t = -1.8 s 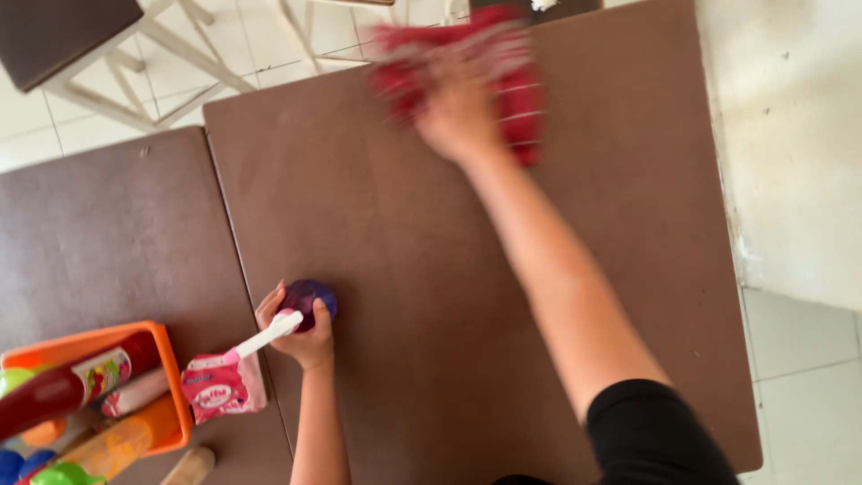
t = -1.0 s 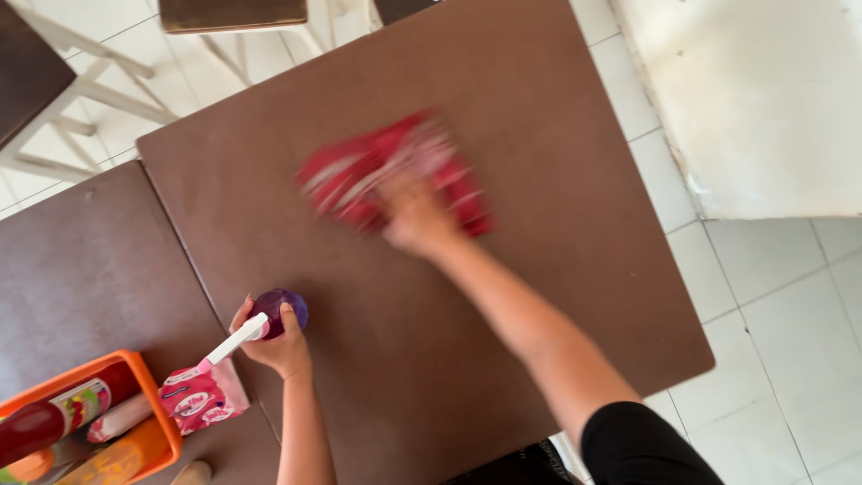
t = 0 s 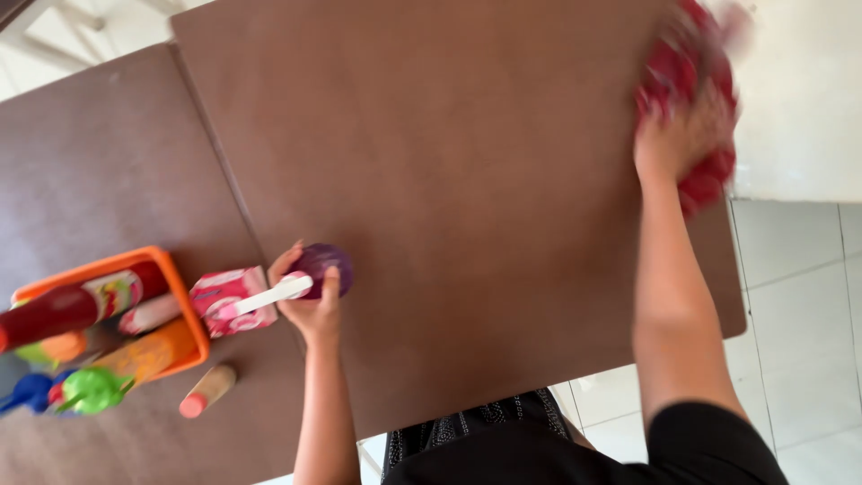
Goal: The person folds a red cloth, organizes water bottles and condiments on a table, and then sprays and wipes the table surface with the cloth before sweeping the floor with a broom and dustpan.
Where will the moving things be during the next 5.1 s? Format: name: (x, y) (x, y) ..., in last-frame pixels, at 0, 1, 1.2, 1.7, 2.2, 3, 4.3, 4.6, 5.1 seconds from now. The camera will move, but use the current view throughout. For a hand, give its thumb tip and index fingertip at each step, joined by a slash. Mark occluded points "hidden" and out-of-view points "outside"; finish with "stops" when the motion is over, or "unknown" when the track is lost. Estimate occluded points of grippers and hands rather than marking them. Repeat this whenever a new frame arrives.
red checked cloth: (690, 101) (657, 17) (671, 146) (500, 178) (749, 365) (684, 281) outside outside outside
purple spray bottle: (312, 275) (333, 294) (335, 299) (367, 345) (312, 398) (280, 478) outside hidden hidden
left hand: (332, 269)/(295, 253) (350, 295)/(324, 270) (352, 301)/(329, 273) (382, 348)/(363, 315) (333, 405)/(314, 372) (297, 474)/(273, 458) outside outside outside
right hand: (647, 100)/(688, 73) outside (605, 155)/(640, 138) (461, 207)/(472, 176) (644, 338)/(664, 325) (638, 259)/(676, 244) outside outside outside

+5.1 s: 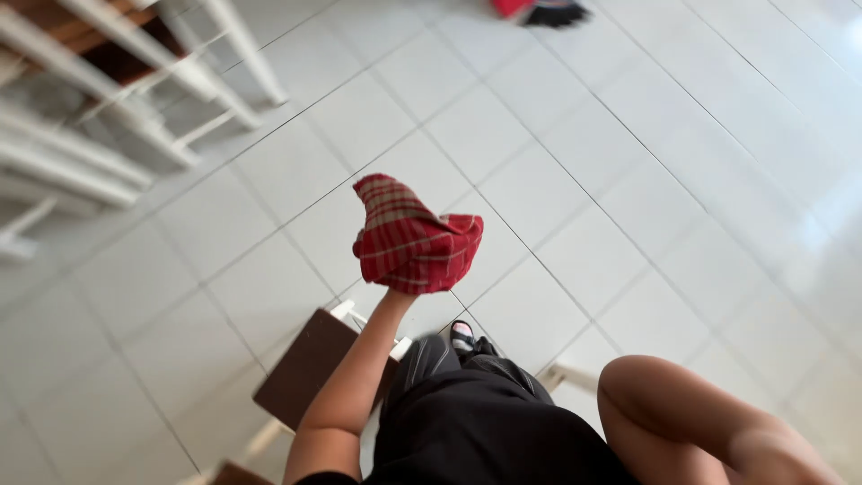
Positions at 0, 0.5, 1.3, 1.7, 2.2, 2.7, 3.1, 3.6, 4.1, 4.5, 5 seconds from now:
red checked cloth: (414, 242) (351, 135) outside outside outside outside hidden hidden hidden hidden hidden
red dustpan with orange handle: (509, 5) (509, 5) (509, 5) (509, 5) (509, 5) (509, 5) (509, 5) (509, 5) outside outside outside
broom with blue head and black bristles: (555, 13) (555, 13) (555, 13) (555, 13) (555, 13) (555, 13) (555, 13) outside outside outside outside
left hand: (447, 261)/(435, 230) (379, 136)/(360, 118) outside outside outside outside outside outside outside outside outside
right hand: (661, 364)/(629, 342) outside outside outside outside outside outside outside outside outside outside

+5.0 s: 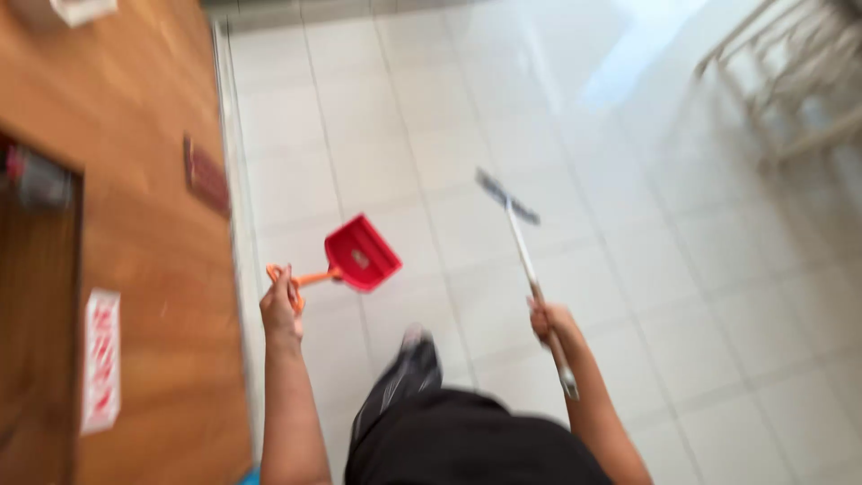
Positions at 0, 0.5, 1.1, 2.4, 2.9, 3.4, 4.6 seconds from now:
red dustpan with orange handle: (350, 259) (366, 148) (324, 61) (259, 21) (248, 5) (261, 27) (261, 27)
broom with blue head and black bristles: (524, 256) (527, 157) (430, 6) outside outside outside outside
left hand: (283, 267)/(286, 277) (307, 51)/(315, 57) outside outside outside outside outside
right hand: (530, 297)/(530, 303) (541, 134)/(538, 138) outside outside outside outside outside

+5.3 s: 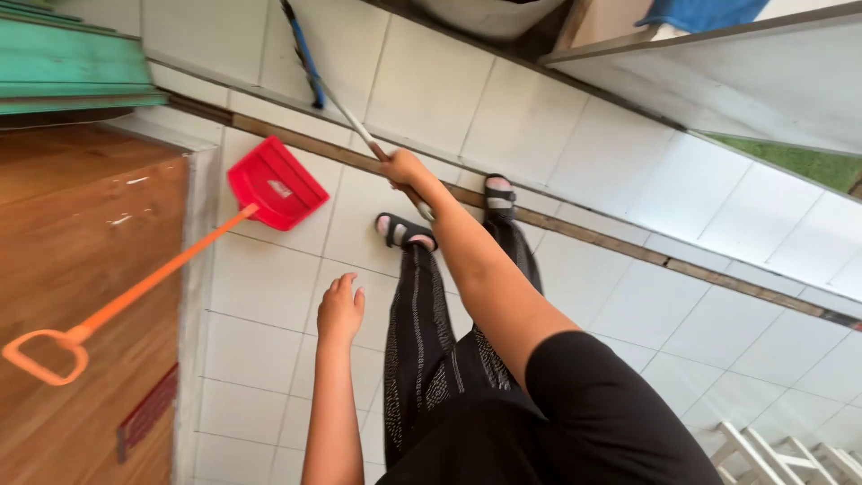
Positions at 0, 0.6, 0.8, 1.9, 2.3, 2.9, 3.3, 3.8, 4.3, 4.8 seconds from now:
broom with blue head and black bristles: (356, 127) (603, 213) (513, 167) (623, 254) (597, 224) (836, 306) (698, 230) (846, 303) (780, 296) outside
left hand: (362, 291)/(354, 277) (423, 260)/(417, 253) (428, 274)/(422, 267) (485, 360)/(477, 351) (534, 354)/(525, 346) (640, 330)/(630, 321) (649, 349)/(638, 340) (664, 347)/(652, 339) (702, 428)/(690, 419) (770, 404)/(756, 395)
right hand: (383, 170)/(399, 180) (610, 270)/(612, 273) (563, 235)/(550, 204) (630, 303)/(631, 311) (607, 261)/(611, 268) (801, 336)/(797, 342) (710, 273)/(714, 281) (847, 340)/(835, 340) (795, 342)/(784, 338) outside

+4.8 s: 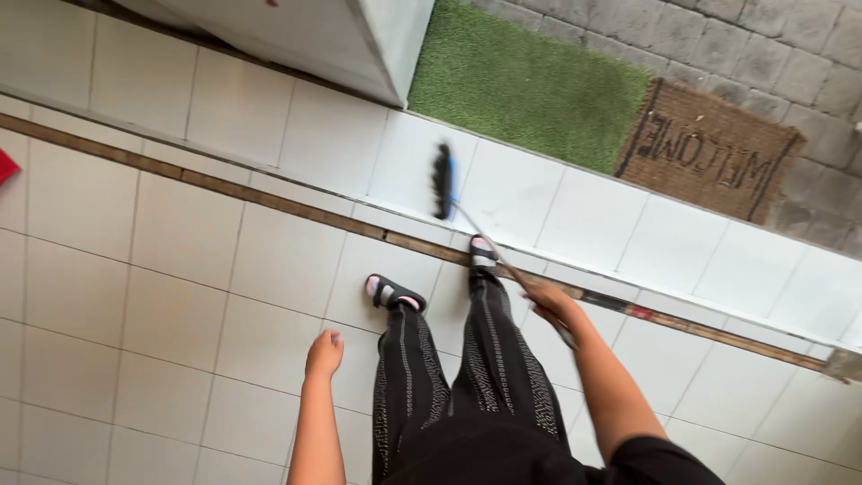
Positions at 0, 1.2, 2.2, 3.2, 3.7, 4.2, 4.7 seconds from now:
broom with blue head and black bristles: (488, 240) (624, 293) (616, 257) (654, 277) outside (761, 340) outside
left hand: (343, 333)/(339, 327) (431, 344)/(426, 338) (550, 420)/(540, 413) (674, 407)/(662, 399) outside (753, 476)/(740, 466) (817, 444)/(803, 436)
right hand: (514, 290)/(518, 288) (649, 341)/(647, 346) (652, 303)/(650, 306) (698, 315)/(683, 300) outside (804, 382)/(789, 370) outside

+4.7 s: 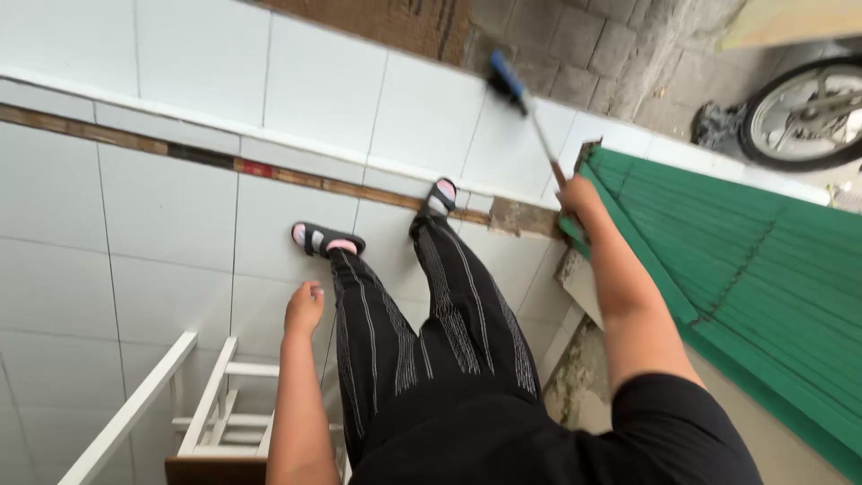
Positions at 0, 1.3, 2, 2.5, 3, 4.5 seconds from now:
broom with blue head and black bristles: (544, 141) (571, 171) (515, 179) (518, 225) (512, 118) (572, 154)
left hand: (319, 287)/(315, 281) (369, 222)/(365, 214) (306, 215)/(303, 208) (337, 204)/(336, 193) (322, 215)/(319, 202) (384, 170)/(384, 158)
right hand: (549, 189)/(553, 189) (548, 244)/(556, 236) (469, 197)/(483, 198) (495, 254)/(492, 259) (479, 202)/(489, 189) (536, 202)/(530, 206)

